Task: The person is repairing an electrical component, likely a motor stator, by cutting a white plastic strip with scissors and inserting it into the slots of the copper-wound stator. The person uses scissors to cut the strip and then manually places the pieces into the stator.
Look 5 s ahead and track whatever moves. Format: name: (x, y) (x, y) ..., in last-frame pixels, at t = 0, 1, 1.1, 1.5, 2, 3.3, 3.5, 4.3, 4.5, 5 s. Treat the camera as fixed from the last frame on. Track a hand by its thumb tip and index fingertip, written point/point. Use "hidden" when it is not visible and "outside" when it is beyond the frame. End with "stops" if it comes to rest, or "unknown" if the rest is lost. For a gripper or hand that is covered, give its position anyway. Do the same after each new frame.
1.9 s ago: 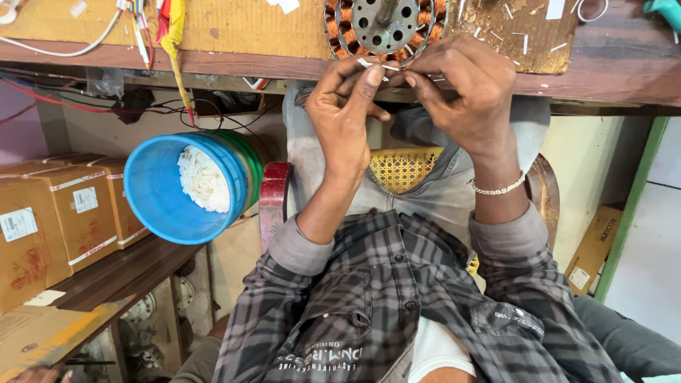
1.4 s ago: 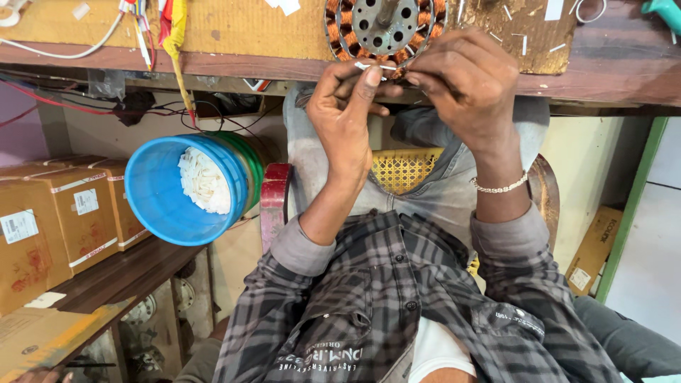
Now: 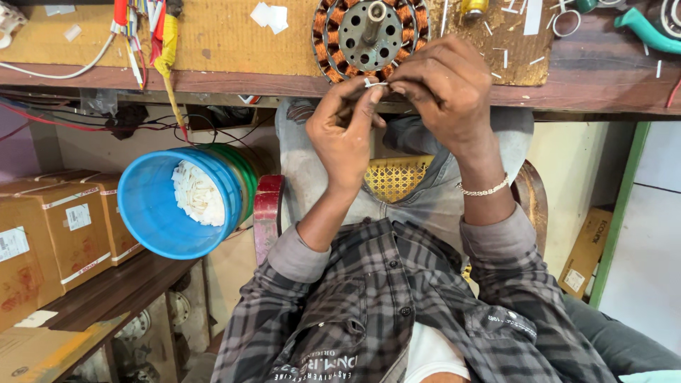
thin white plastic strip pieces: (373, 84) (372, 74) (373, 74) hidden hidden (313, 66) (327, 62) (332, 62) (255, 37) (334, 61)
left hand: (377, 90)/(369, 81) (375, 82)/(370, 71) (375, 82)/(370, 70) (399, 66)/(398, 62) (405, 52)/(407, 65) (323, 77)/(318, 57) (333, 75)/(322, 47) (326, 63)/(328, 51) (269, 47)/(266, 36) (340, 67)/(339, 54)
right hand: (386, 84)/(399, 72) (388, 83)/(396, 70) (388, 82)/(397, 69) (422, 64)/(426, 56) unknown

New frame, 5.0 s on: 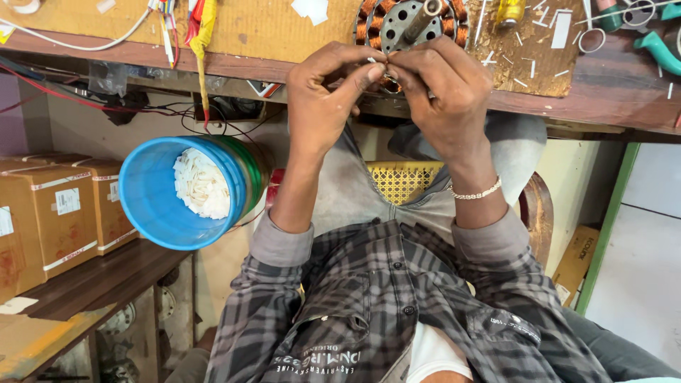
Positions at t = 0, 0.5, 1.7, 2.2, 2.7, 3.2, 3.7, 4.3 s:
thin white plastic strip pieces: (372, 61) (384, 67) (365, 45) (367, 47) (369, 46) (369, 47) (373, 50) (382, 53)
left hand: (378, 68)/(378, 55) (382, 59)/(382, 54) (356, 42)/(367, 35) (361, 45)/(368, 36) (365, 44)/(371, 36) (363, 46)/(370, 33) (365, 50)/(371, 36) (373, 53)/(380, 38)
right hand: (392, 63)/(400, 57) (402, 71)/(410, 64) (390, 71)/(397, 69) (397, 72)/(404, 72) (397, 71)/(404, 72) (384, 61)/(396, 51) (405, 64)/(409, 59) (408, 62)/(415, 55)

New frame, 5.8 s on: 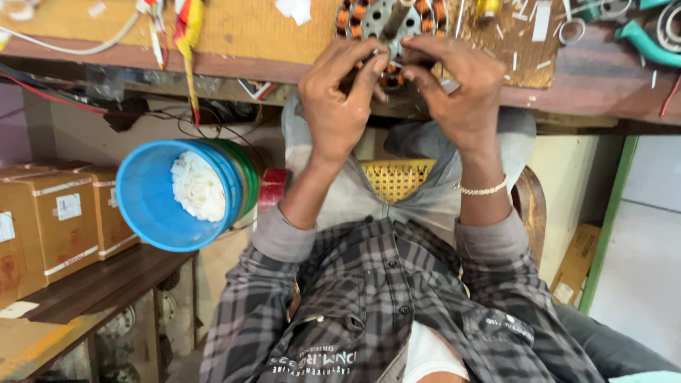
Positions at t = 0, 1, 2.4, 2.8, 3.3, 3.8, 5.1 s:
thin white plastic strip pieces: (378, 53) (362, 14) (366, 92) (380, 81) (329, 133) (350, 144) (353, 59)
left hand: (385, 56)/(385, 43) (371, 21)/(369, 8) (367, 86)/(366, 70) (380, 86)/(380, 74) (330, 130)/(331, 122) (354, 154)/(358, 147) (353, 59)/(354, 53)
right hand: (403, 65)/(415, 30) (424, 99)/(435, 86) (409, 67)/(412, 67) (392, 89)/(398, 82) (406, 64)/(407, 60) (416, 51)/(415, 53) (390, 67)/(402, 67)

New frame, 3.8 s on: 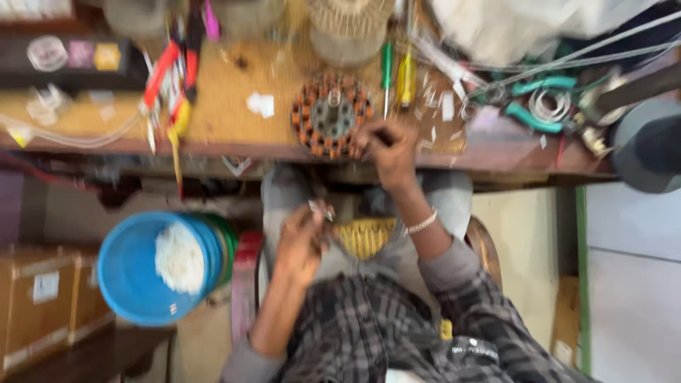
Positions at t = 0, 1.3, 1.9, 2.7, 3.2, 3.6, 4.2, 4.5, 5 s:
thin white plastic strip pieces: (318, 209) (314, 142) (318, 142) (322, 143) (321, 143) (320, 143) (325, 147) (327, 148) (337, 144)
left hand: (322, 216)/(326, 210) (314, 143)/(315, 138) (316, 142)/(319, 139) (321, 144)/(321, 139) (321, 143)/(320, 139) (322, 143)/(317, 138) (327, 148)/(321, 143) (332, 149)/(308, 129) (329, 143)/(329, 139)
right hand: (361, 135)/(361, 136) (340, 148)/(350, 147) (334, 148)/(348, 146) (334, 148)/(350, 145) (335, 143)/(344, 140) (334, 143)/(340, 135) (337, 146)/(344, 138) (338, 150)/(345, 142) (343, 144)/(352, 139)

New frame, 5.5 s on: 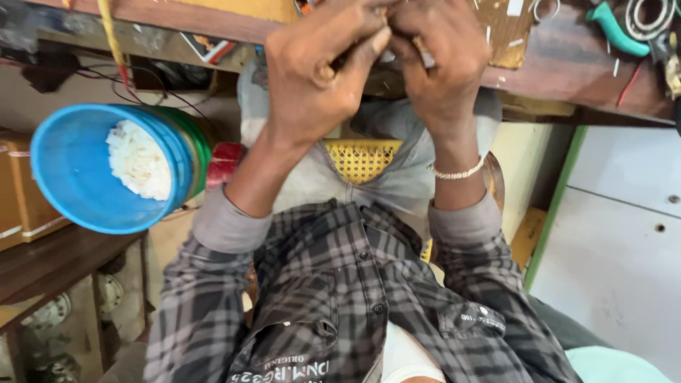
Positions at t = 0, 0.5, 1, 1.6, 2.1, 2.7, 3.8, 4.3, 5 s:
copper-wound motor stator: outside outside (371, 5) (383, 1) outside outside outside outside outside
left hand: (380, 32)/(381, 18) (379, 27)/(372, 23) (357, 73)/(350, 39) (356, 68)/(360, 44) (381, 64)/(378, 49) (391, 55)/(387, 19) (412, 32)/outside (395, 46)/(400, 2) (419, 32)/(412, 2)
right hand: (387, 30)/(398, 23) (396, 51)/(410, 40) (422, 47)/(438, 20) (450, 31)/(453, 27) outside (403, 15)/outside outside/(428, 1) (424, 4)/(423, 15) outside/(432, 1)

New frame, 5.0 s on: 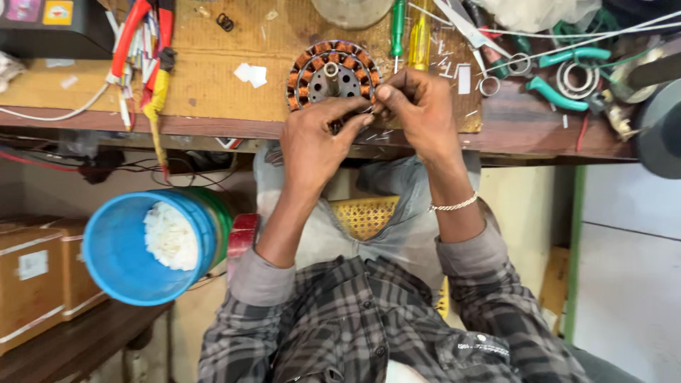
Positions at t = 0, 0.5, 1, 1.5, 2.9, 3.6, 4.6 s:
left hand: (370, 118)/(361, 98) (370, 119)/(364, 106) (368, 115)/(361, 104) (366, 118)/(360, 110) (367, 121)/(363, 114) (367, 120)/(361, 115) (371, 123)/(366, 118)
right hand: (379, 87)/(379, 93) (385, 90)/(386, 95) (403, 121)/(435, 80) (384, 123)/(384, 116) (399, 122)/(403, 106) unknown

